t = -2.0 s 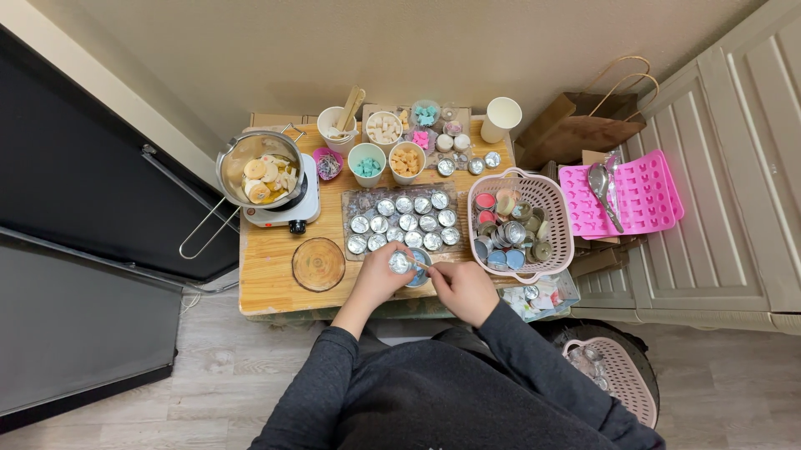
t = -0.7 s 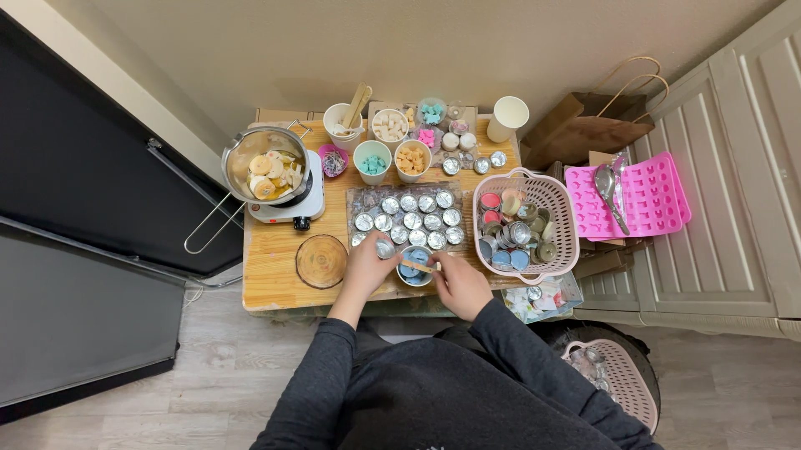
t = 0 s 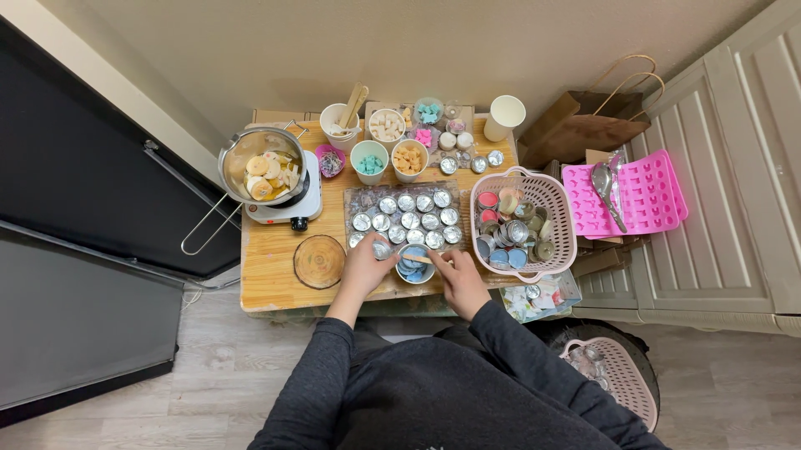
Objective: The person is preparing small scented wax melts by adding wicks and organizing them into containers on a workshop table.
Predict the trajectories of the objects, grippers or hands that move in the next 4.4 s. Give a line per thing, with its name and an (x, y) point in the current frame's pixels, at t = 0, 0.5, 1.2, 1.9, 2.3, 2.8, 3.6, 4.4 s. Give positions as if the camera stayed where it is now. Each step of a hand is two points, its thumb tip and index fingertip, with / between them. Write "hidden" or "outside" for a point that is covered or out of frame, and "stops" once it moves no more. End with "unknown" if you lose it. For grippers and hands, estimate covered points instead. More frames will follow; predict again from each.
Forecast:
wooden craft stick: (421, 259) (444, 251) (440, 264) (441, 265) (442, 268) (547, 266) (547, 243) (542, 265)
empty silver tealight tin: (380, 250) (383, 248) (381, 248) (384, 249) (382, 246) (476, 242) (520, 236) (512, 230)
left hand: (399, 257)/(385, 247) (399, 256)/(386, 247) (399, 256)/(385, 247) (402, 256)/(387, 246) (403, 255)/(386, 244) (498, 255)/(473, 226) (525, 254)/(530, 221) (522, 287)/(526, 219)
right hand: (443, 274)/(429, 250) (459, 267)/(448, 249) (459, 275)/(453, 264) (457, 277)/(455, 267) (456, 285)/(456, 275) (531, 261)/(551, 260) (524, 264)/(545, 259) (524, 265)/(550, 265)

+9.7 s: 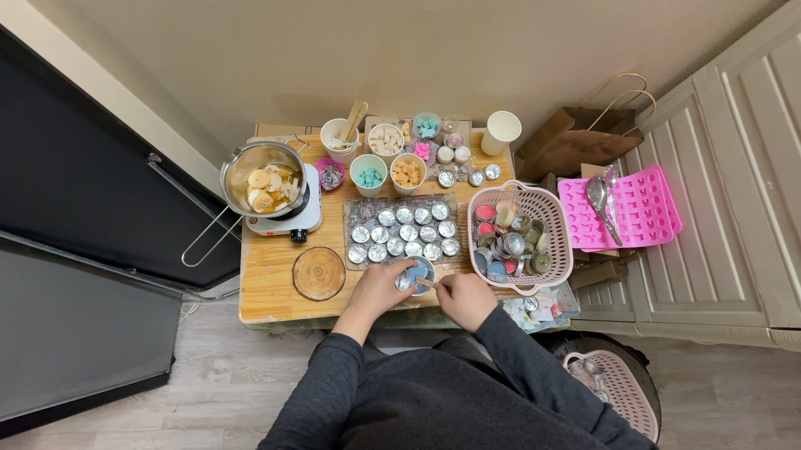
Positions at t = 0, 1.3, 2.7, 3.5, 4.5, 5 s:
wooden craft stick: (428, 284) (421, 265) (424, 274) (429, 279) (537, 266) (547, 259)
tealight tin with blue wax: (403, 280) (409, 267) (378, 268) (393, 254) (515, 252) (506, 228)
left hand: (415, 287)/(415, 265) (423, 275)/(419, 261) (394, 276)/(386, 264) (414, 261)/(387, 242) (511, 269)/(516, 241) (504, 243)/(509, 212)
right hand: (436, 285)/(440, 290) (431, 275)/(431, 269) (437, 282)/(434, 274) (444, 287)/(441, 278) (544, 283)/(533, 286) (529, 266)/(541, 273)

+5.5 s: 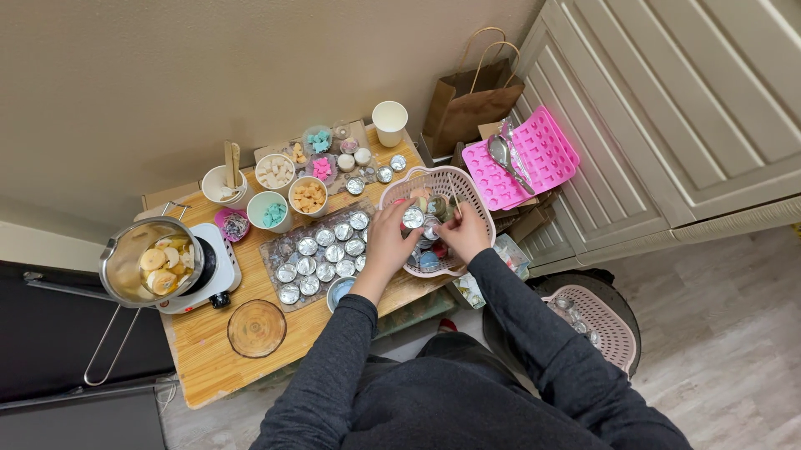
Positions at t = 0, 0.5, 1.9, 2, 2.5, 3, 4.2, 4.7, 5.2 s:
wooden craft stick: (456, 205) (460, 208) (471, 220) (470, 219) (490, 220) (401, 244) (343, 313) (350, 308) (348, 308)
tealight tin with blue wax: (428, 260) (428, 260) (442, 248) (442, 249) (452, 247) (363, 283) (323, 307) (330, 301) (331, 300)
left hand: (422, 232)/(414, 199) (425, 238)/(426, 208) (417, 235)/(406, 206) (417, 235)/(408, 206) (410, 229)/(399, 201) (385, 297)/(376, 261) (340, 309)/(333, 298) (348, 307)/(343, 295) (353, 307)/(347, 295)
right hand: (436, 228)/(458, 222) (439, 228)/(456, 221) (449, 246)/(469, 235) (449, 246)/(469, 236) (458, 244)/(484, 238) (377, 277)/(397, 259) (351, 314)/(362, 316) stops

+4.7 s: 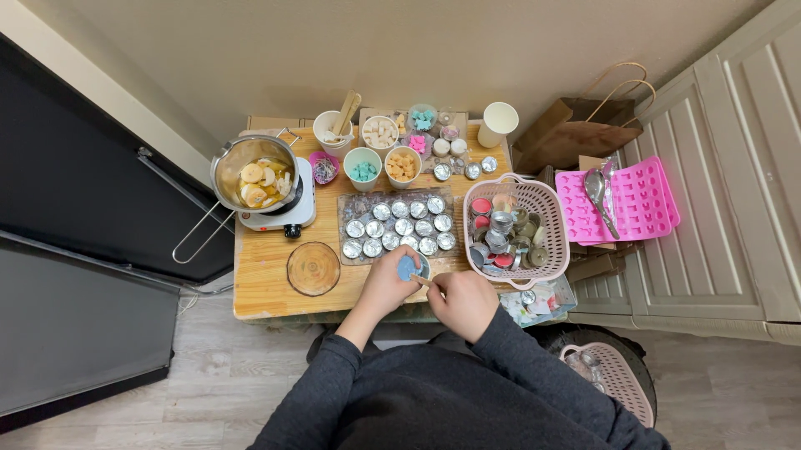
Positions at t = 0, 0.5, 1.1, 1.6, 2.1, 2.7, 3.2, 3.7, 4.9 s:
tealight tin with blue wax: (405, 267) (409, 267) (408, 267) (406, 270) (409, 271) (403, 267) (398, 268) (383, 260) (397, 271)
left hand: (416, 281)/(416, 267) (422, 282)/(421, 269) (401, 246)/(417, 267) (397, 248)/(414, 270) (402, 251)/(418, 270) (392, 248)/(412, 267) (392, 251)/(409, 267) (407, 273)/(397, 257) (414, 286)/(413, 262)
right hand: (432, 287)/(437, 291) (430, 287)/(438, 294) (431, 289)/(439, 296) (423, 294)/(435, 302) (422, 289)/(431, 296) (415, 288)/(425, 295) (421, 282)/(424, 279) (430, 274)/(431, 275) (435, 279)/(440, 282)

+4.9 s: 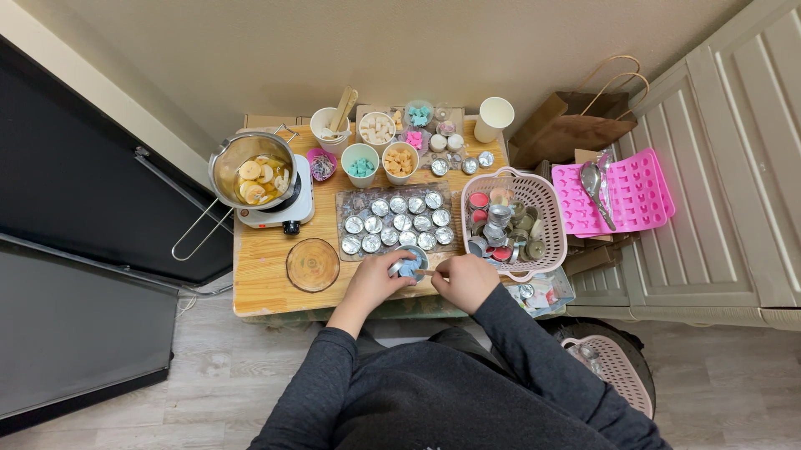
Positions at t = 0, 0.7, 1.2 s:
tealight tin with blue wax: (397, 267) (369, 252) (395, 251)
left hand: (414, 282)/(412, 257) (387, 244)/(389, 260) (388, 242)/(397, 243)

